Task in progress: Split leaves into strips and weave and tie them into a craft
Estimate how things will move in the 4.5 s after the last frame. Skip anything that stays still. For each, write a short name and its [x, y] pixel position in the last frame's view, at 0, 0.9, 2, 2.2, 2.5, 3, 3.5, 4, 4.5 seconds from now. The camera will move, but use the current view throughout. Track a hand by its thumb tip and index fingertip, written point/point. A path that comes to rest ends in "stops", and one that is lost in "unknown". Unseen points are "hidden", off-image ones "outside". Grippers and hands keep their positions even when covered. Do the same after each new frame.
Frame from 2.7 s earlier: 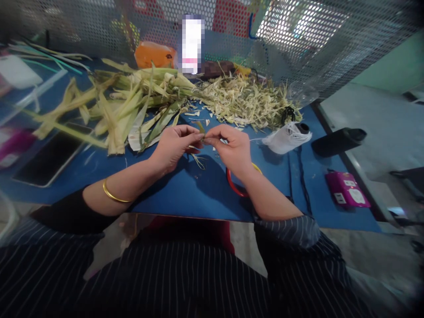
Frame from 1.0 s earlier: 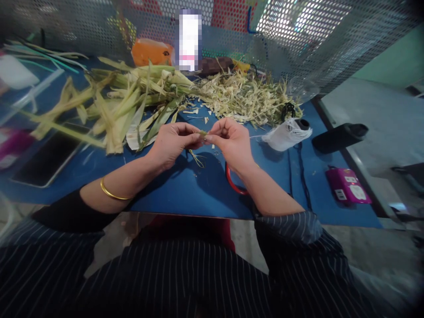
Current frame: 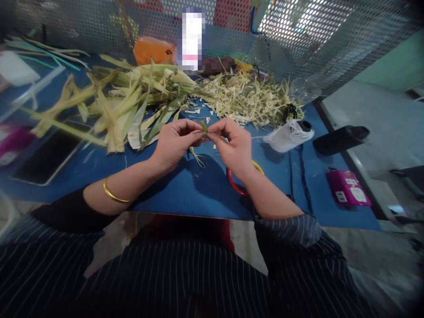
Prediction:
left hand: [209, 133]/[203, 134] [210, 136]/[207, 134] [208, 133]/[204, 133] [211, 137]/[206, 134] [207, 136]/[207, 137] [207, 136]/[205, 139] [210, 134]/[204, 136] [208, 131]/[206, 133] [202, 127]/[199, 130]
right hand: [212, 133]/[210, 136] [212, 133]/[211, 136] [209, 133]/[211, 135] [209, 134]/[209, 130] [209, 133]/[210, 135] [208, 136]/[209, 138] [209, 132]/[210, 136] [208, 134]/[211, 134] [221, 143]/[223, 132]

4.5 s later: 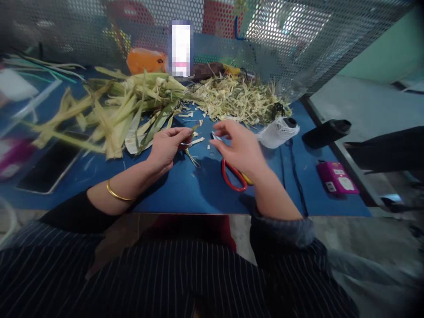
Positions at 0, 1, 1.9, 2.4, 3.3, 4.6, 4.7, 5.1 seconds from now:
small folded green leaf strip: [194, 129] [196, 132] [195, 135] [192, 134] [207, 148] stops
red and yellow scissors: [229, 169] [222, 167] [217, 166] [227, 159] [231, 151] stops
left hand: [194, 130]/[192, 133] [195, 132]/[196, 135] [195, 137]/[198, 140] [191, 131]/[190, 135] [208, 148]/[208, 149] stops
right hand: [213, 144]/[214, 133] [215, 185]/[222, 163] [217, 176]/[220, 158] [225, 165]/[229, 152] [205, 152]/[207, 156] [258, 140]/[255, 142] [256, 140]/[255, 143] [258, 146]/[254, 145]

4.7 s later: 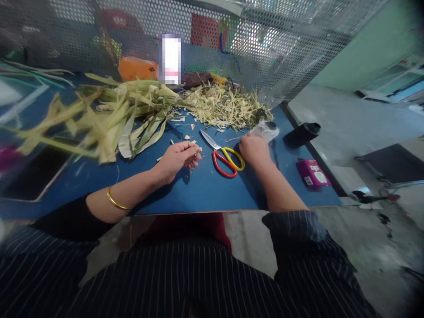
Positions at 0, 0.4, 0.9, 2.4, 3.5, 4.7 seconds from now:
small folded green leaf strip: [199, 148] [199, 149] [200, 149] [192, 146] [192, 145] [194, 152]
red and yellow scissors: [221, 152] [221, 152] [221, 152] [221, 152] [248, 177] [235, 162]
white thread spool: [266, 132] [266, 132] [266, 132] [245, 135] [259, 136] [259, 136]
left hand: [200, 148]/[200, 152] [199, 149]/[199, 153] [201, 150]/[200, 154] [193, 145]/[192, 149] [191, 145]/[190, 147] [198, 150]/[197, 154]
right hand: [244, 142]/[243, 144] [246, 147]/[242, 147] [253, 163]/[251, 157] [240, 135]/[252, 122] [244, 183]/[238, 175] [236, 169]/[241, 162]

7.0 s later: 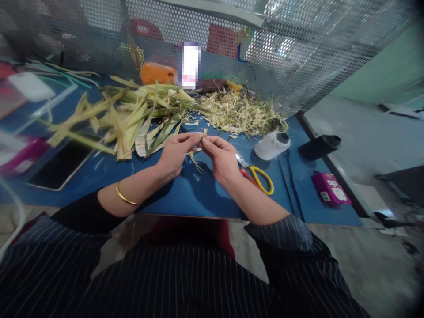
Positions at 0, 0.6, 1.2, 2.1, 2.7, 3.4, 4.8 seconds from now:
small folded green leaf strip: [203, 137] [207, 145] [205, 146] [204, 143] [205, 144] [205, 139] [214, 157]
red and yellow scissors: [248, 170] [248, 170] [248, 170] [251, 172] [259, 182] [228, 177] [230, 177]
left hand: [203, 134]/[204, 136] [208, 145]/[207, 144] [208, 146]/[206, 148] [205, 143]/[202, 146] [206, 142]/[203, 146] [206, 137]/[204, 141] [217, 156]/[214, 160]
right hand: [202, 141]/[204, 142] [208, 145]/[207, 147] [206, 145]/[208, 149] [255, 184]/[253, 167] [263, 175]/[242, 178] [217, 186]/[217, 172] [220, 184]/[222, 173]

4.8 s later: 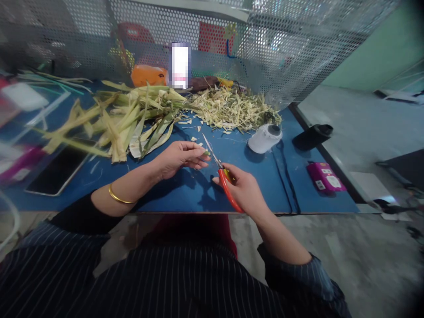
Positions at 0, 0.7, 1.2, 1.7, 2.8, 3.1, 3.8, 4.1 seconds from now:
small folded green leaf strip: [206, 153] [196, 137] [201, 145] [192, 134] [196, 143] [188, 137] hidden hidden
red and yellow scissors: [222, 171] [253, 166] [250, 164] stops
tied leaf-strip craft with frayed ends: [188, 156] [188, 156] [188, 156] [188, 156] [188, 156] [188, 156] [192, 149] [192, 141]
left hand: [208, 152]/[207, 155] [196, 134]/[196, 141] [202, 143]/[199, 149] [191, 134]/[191, 138] [199, 142]/[196, 146] [190, 139]/[192, 138] [190, 145]/[192, 150] [187, 139]/[189, 143]
right hand: [214, 179]/[216, 168] [256, 174]/[260, 164] [196, 155]/[194, 151] [238, 154]/[235, 157] [199, 143]/[199, 145] [206, 140]/[206, 143] [197, 149]/[200, 150] [198, 145]/[202, 147]

